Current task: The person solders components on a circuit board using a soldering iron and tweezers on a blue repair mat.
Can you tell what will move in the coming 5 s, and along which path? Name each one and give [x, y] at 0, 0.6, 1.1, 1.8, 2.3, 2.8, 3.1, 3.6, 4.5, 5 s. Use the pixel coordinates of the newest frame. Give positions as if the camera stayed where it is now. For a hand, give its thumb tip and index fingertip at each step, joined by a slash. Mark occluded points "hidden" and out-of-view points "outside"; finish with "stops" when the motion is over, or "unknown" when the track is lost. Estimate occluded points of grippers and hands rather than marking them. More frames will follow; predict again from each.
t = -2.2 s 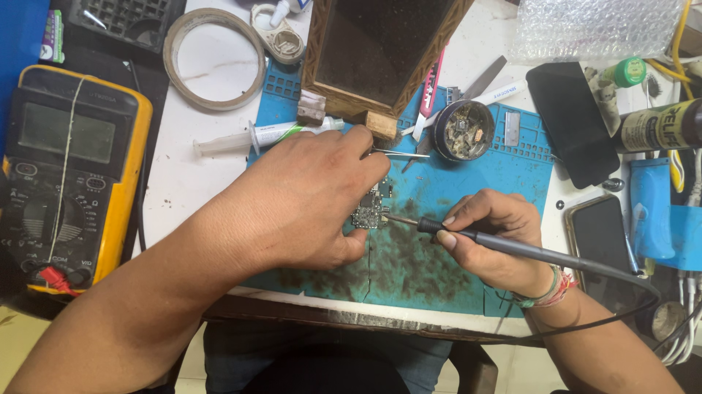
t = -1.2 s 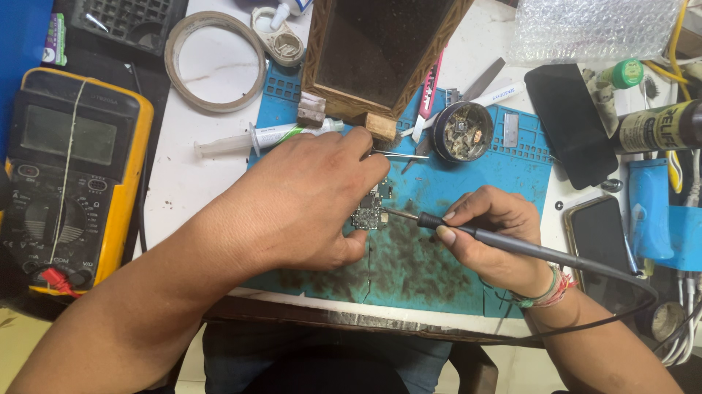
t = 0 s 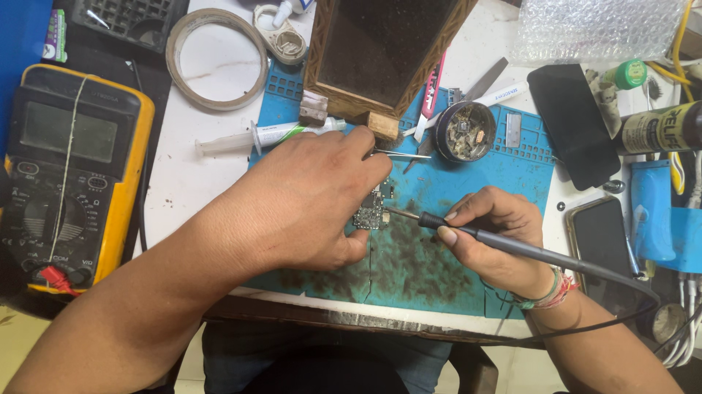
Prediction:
grey soldering iron: [507, 243] [508, 242] [504, 245] [505, 275] [465, 306] [515, 285] [521, 273] [508, 260] [500, 270] [499, 270]
left hand: [357, 241]/[367, 176] [359, 241]/[369, 176] [356, 239]/[366, 177] [361, 241]/[366, 180] [359, 241]/[361, 182] [365, 249]/[364, 179] [359, 245]/[352, 181] [355, 237]/[355, 185] [360, 250]/[368, 199] [360, 248]/[367, 198]
right hand: [449, 234]/[455, 227] [449, 233]/[456, 224] [446, 234]/[452, 227] [454, 241]/[459, 232] [446, 281]/[433, 263] [468, 251]/[466, 243] [471, 241]/[482, 227] [444, 244]/[453, 233] [437, 253]/[445, 245] [437, 254]/[445, 246]

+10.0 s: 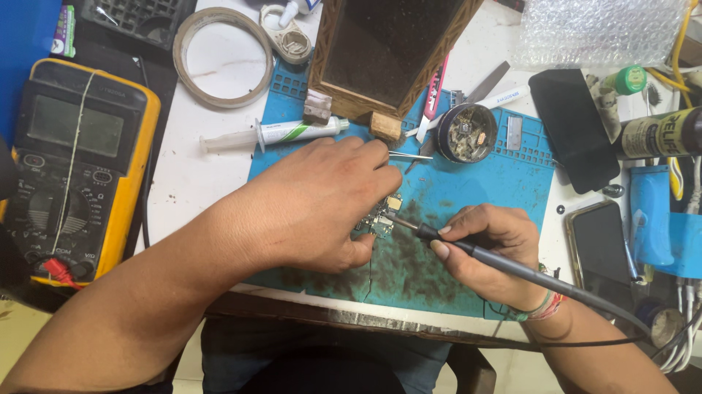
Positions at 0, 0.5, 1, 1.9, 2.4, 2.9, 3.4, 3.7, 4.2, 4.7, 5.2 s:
grey soldering iron: [502, 264] [504, 261] [506, 256] [505, 255] [504, 255] [503, 254] [503, 255] [504, 256] [515, 249] [511, 260] [508, 258]
left hand: [363, 243]/[370, 196] [363, 243]/[371, 195] [364, 242]/[369, 191] [365, 243]/[366, 196] [365, 242]/[366, 196] [363, 242]/[367, 198] [363, 241]/[365, 198] [364, 242]/[365, 199] [382, 242]/[365, 178] [349, 240]/[357, 185] [348, 230]/[357, 188]
right hand: [441, 246]/[448, 237] [442, 242]/[451, 233] [446, 236]/[454, 226] [445, 236]/[452, 225] [446, 234]/[454, 224] [446, 234]/[454, 224] [446, 234]/[454, 224] [447, 235]/[454, 225] [457, 226]/[466, 216] [449, 240]/[460, 236] [445, 239]/[455, 232]

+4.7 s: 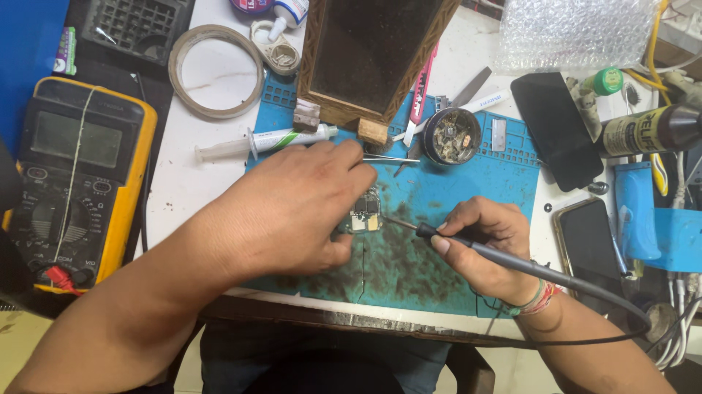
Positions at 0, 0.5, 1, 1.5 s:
left hand: [342, 243]/[348, 189] [341, 233]/[348, 192] [354, 233]/[347, 195] [357, 232]/[349, 194]

